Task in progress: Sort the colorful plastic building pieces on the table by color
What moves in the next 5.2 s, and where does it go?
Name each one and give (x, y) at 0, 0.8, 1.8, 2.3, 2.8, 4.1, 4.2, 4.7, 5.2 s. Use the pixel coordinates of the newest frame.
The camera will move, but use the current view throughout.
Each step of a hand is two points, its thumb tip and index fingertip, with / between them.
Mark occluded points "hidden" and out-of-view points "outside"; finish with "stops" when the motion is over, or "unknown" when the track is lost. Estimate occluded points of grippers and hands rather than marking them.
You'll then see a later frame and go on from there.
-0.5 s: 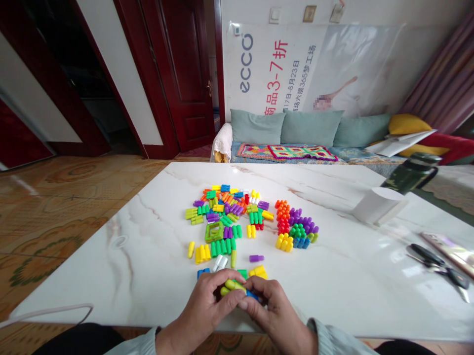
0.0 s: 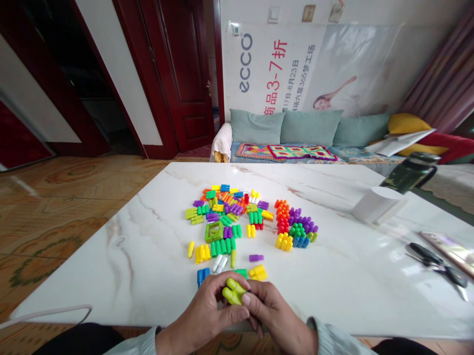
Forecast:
lime green building piece: (234, 292) (232, 288) (237, 286) (238, 294) (239, 293) (313, 239) stops
single blue peg piece: (249, 293) (247, 291) (246, 240) stops
left hand: (251, 312)/(247, 291) (245, 299)/(241, 287) (246, 295)/(237, 298) (251, 311)/(232, 306) (252, 311)/(232, 305) (249, 310)/(240, 306) (249, 310)/(240, 306) (244, 296)/(243, 282) (230, 240)/(234, 229)
right hand: (242, 295)/(236, 312) (242, 294)/(244, 312) (240, 297)/(235, 280) (247, 299)/(240, 294) (248, 302)/(241, 295) (321, 245)/(322, 243) (321, 243)/(324, 243) (262, 279)/(261, 272) (252, 266)/(250, 257)

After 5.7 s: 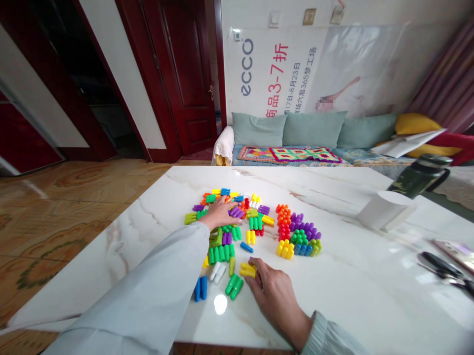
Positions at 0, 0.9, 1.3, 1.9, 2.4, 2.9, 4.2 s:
white building piece: hidden (246, 197) (244, 216) (239, 271) (251, 275) (271, 282) (301, 259)
blue building piece: hidden hidden hidden (219, 286) (233, 276) (215, 264) (226, 265)
left hand: (241, 224)/(238, 205) (250, 198)/(250, 193) (246, 195)/(247, 188) (233, 261)/(242, 250) (248, 285)/(246, 273) (230, 269)/(229, 264) (236, 272)/(236, 260)
right hand: (251, 275)/(249, 265) (250, 277)/(248, 268) (249, 278)/(248, 268) (247, 282)/(245, 257) (249, 281)/(253, 277) (266, 283)/(270, 283) (304, 265)/(307, 262)

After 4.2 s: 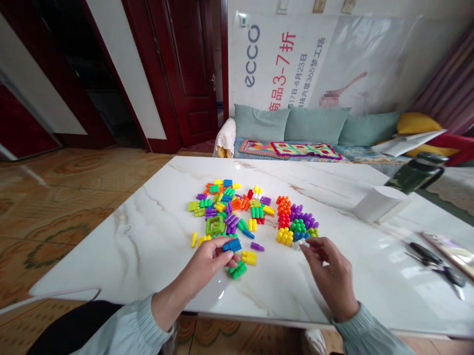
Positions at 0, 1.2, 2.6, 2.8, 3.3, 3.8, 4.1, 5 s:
blue building piece: (232, 246) (250, 274) (251, 236) (246, 242) stops
blue building piece: (227, 182) (227, 182) (227, 182) (227, 182) (227, 182) (230, 184) (231, 188) (237, 188)
left hand: (240, 252)/(239, 243) (249, 278)/(250, 275) (241, 264)/(246, 263) (239, 257)/(244, 258) (227, 202)/(231, 200) (234, 192)/(231, 182) (232, 189)/(231, 184) (237, 191)/(237, 187)
right hand: (302, 248)/(304, 246) (249, 282)/(249, 275) (258, 241)/(259, 233) (260, 245)/(260, 240) (255, 254)/(250, 255) stops

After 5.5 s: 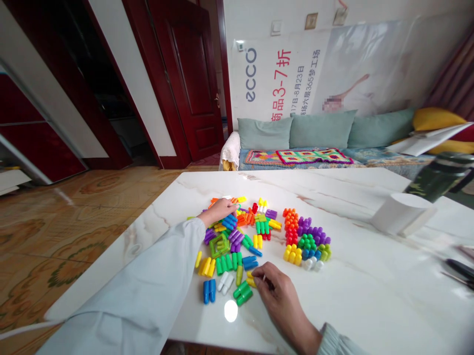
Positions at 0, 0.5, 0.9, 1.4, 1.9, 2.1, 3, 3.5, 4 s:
lime green building piece: hidden (243, 212) (241, 205) (254, 279) (353, 249) (338, 265) (328, 262) stops
left hand: (239, 209)/(238, 205) (245, 214)/(245, 209) (248, 211)/(246, 208) (255, 264)/(261, 262) (260, 300)/(263, 284) (263, 302)/(265, 289) (262, 301)/(264, 300) (223, 247)/(230, 244) (212, 226)/(217, 221)
right hand: (259, 279)/(253, 281) (260, 280)/(253, 281) (260, 280)/(253, 279) (257, 282)/(257, 263) (347, 252)/(349, 248) (342, 265)/(339, 262) (339, 264)/(336, 258) (275, 294)/(265, 286) (261, 301)/(253, 295)

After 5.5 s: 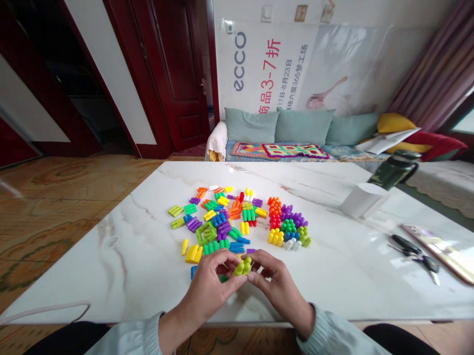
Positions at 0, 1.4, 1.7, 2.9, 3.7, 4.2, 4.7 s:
lime green building piece: (243, 267) (314, 236) stops
purple building piece: (224, 229) (224, 229) (224, 229) (224, 229) (224, 219) (225, 226) (253, 247)
left hand: (246, 276)/(242, 270) (253, 282)/(249, 282) (246, 272)/(244, 273) (224, 239)/(231, 228) (229, 239)/(232, 225) (226, 228)/(225, 225) (248, 277)/(254, 263)
right hand: (245, 276)/(242, 264) (316, 240)/(316, 232) (323, 237)/(320, 226) (232, 304)/(230, 309) (232, 304)/(231, 310) (237, 284)/(235, 276) (257, 251)/(257, 246)

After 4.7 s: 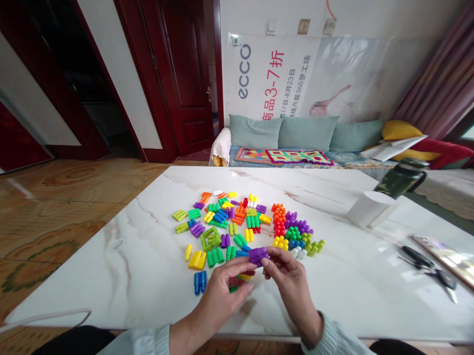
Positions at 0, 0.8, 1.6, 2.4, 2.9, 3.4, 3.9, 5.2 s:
purple building piece: (258, 255) (305, 214) (301, 221) stops
purple building piece: (225, 241) (225, 241) (225, 241) (225, 241) (225, 241) (225, 241) (228, 243) (254, 257)
left hand: (252, 286)/(258, 271) (249, 286)/(257, 271) (246, 281)/(255, 269) (219, 242)/(227, 235) (221, 248)/(235, 242) (219, 235)/(229, 234) (228, 249)/(238, 239) (250, 255)/(256, 255)
right hand: (262, 260)/(261, 254) (310, 214)/(307, 212) (310, 215)/(303, 212) (251, 273)/(244, 272) (248, 279)/(241, 280) (253, 267)/(246, 267) (250, 273)/(242, 273) (257, 260)/(254, 253)

